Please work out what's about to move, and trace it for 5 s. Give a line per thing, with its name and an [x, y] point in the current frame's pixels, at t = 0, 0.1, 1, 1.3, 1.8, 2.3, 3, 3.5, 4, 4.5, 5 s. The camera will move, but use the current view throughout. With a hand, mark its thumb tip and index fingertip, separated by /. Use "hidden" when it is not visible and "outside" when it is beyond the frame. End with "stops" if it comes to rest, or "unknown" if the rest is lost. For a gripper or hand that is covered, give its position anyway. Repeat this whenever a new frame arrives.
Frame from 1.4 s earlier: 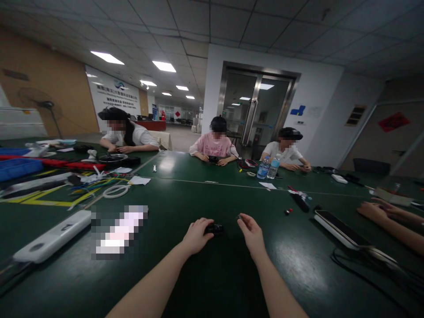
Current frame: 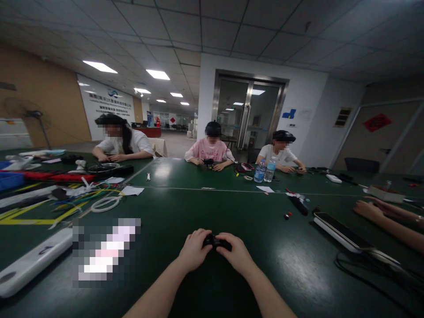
small dark battery with metal tip: [221, 242] [221, 244] [220, 242] [219, 243] [220, 242] [220, 242] [221, 242] [221, 242] [222, 243] [223, 239] [231, 234]
right hand: [219, 249]/[216, 238] [219, 247]/[215, 239] [219, 247]/[216, 237] [217, 246]/[214, 240] [219, 245]/[215, 238] [218, 246]/[216, 239] [220, 245]/[216, 240] [220, 245]/[216, 240] [220, 246]/[216, 241] [221, 243]/[218, 237] [229, 237]/[227, 228]

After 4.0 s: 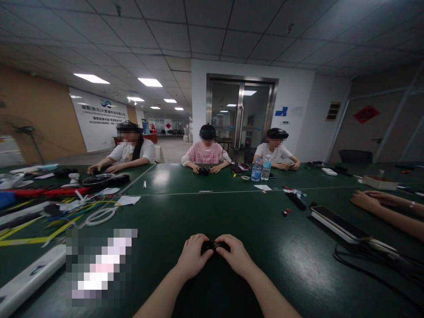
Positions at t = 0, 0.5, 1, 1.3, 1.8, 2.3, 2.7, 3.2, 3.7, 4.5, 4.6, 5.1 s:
small dark battery with metal tip: [220, 245] [221, 241] [229, 235] [234, 230] [237, 228] [228, 235] [218, 243] [219, 245] [218, 241] [215, 247] stops
right hand: [219, 248]/[215, 244] [219, 245]/[216, 239] [227, 239]/[225, 230] [232, 233]/[230, 226] [235, 230]/[237, 220] [228, 239]/[225, 229] [217, 248]/[215, 241] [218, 251]/[215, 241] [220, 245]/[218, 234] [218, 246]/[213, 243] stops

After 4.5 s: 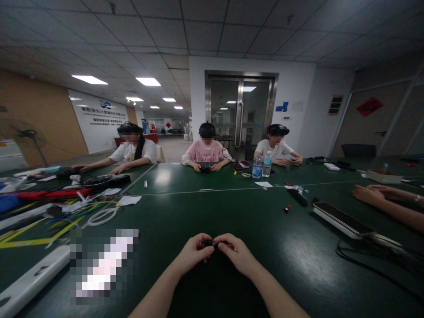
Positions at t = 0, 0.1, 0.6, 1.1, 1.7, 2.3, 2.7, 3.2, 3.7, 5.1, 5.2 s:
small dark battery with metal tip: [216, 245] [216, 245] [216, 245] [217, 243] [219, 242] [219, 242] [219, 242] [220, 241] [219, 243] [244, 220] [245, 219]
right hand: [218, 244]/[213, 241] [219, 243]/[214, 241] [219, 243]/[213, 241] [220, 242]/[214, 241] [218, 246]/[215, 240] [218, 248]/[215, 240] [220, 246]/[215, 240] [220, 247]/[215, 240] [219, 248]/[216, 241] [242, 223]/[244, 214] [243, 222]/[246, 214]

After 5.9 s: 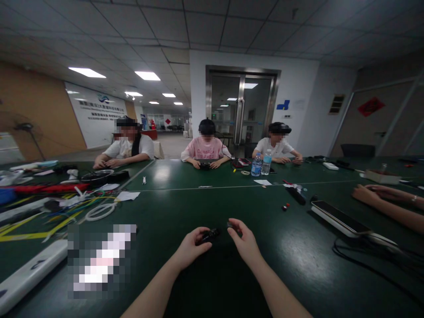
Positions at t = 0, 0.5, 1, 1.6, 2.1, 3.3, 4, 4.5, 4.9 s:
small dark battery with metal tip: [231, 225] [218, 238] [219, 240] [219, 241] [217, 238] [218, 241] [218, 238] [219, 235] [231, 223]
right hand: [229, 229]/[228, 220] [217, 243]/[213, 237] [217, 244]/[213, 238] [218, 248]/[213, 241] [216, 244]/[213, 238] [219, 246]/[213, 233] [217, 243]/[215, 237] [219, 240]/[215, 235] [230, 226]/[229, 220]

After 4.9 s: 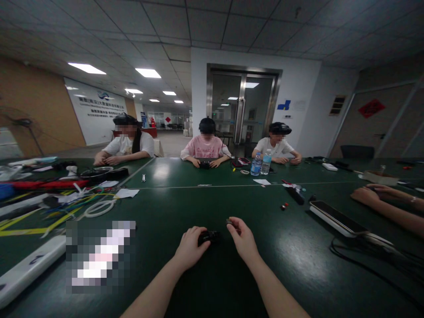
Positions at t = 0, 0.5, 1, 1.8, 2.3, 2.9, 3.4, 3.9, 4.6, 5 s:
small dark battery with metal tip: [230, 222] [244, 214] [243, 214] [217, 236] stops
right hand: [229, 225]/[228, 219] [242, 217]/[242, 209] [242, 217]/[244, 209] [216, 239]/[212, 231] [215, 240]/[212, 233] [215, 241]/[213, 231] [216, 243]/[213, 231] [217, 242]/[215, 227] [215, 239]/[213, 233] [215, 239]/[213, 233]

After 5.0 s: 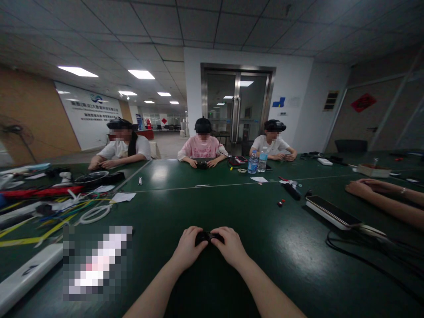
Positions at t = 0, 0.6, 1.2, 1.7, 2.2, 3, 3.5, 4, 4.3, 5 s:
small dark battery with metal tip: [213, 235] [214, 234] [233, 219] [249, 209] [233, 220] [215, 235] [215, 234] [214, 235] [214, 235] [226, 220]
right hand: [213, 239]/[211, 233] [215, 239]/[211, 234] [231, 221]/[231, 215] [247, 212]/[249, 205] [232, 222]/[231, 214] [215, 240]/[209, 234] [214, 240]/[210, 230] [215, 239]/[211, 233] [214, 239]/[210, 232] [226, 223]/[224, 216]

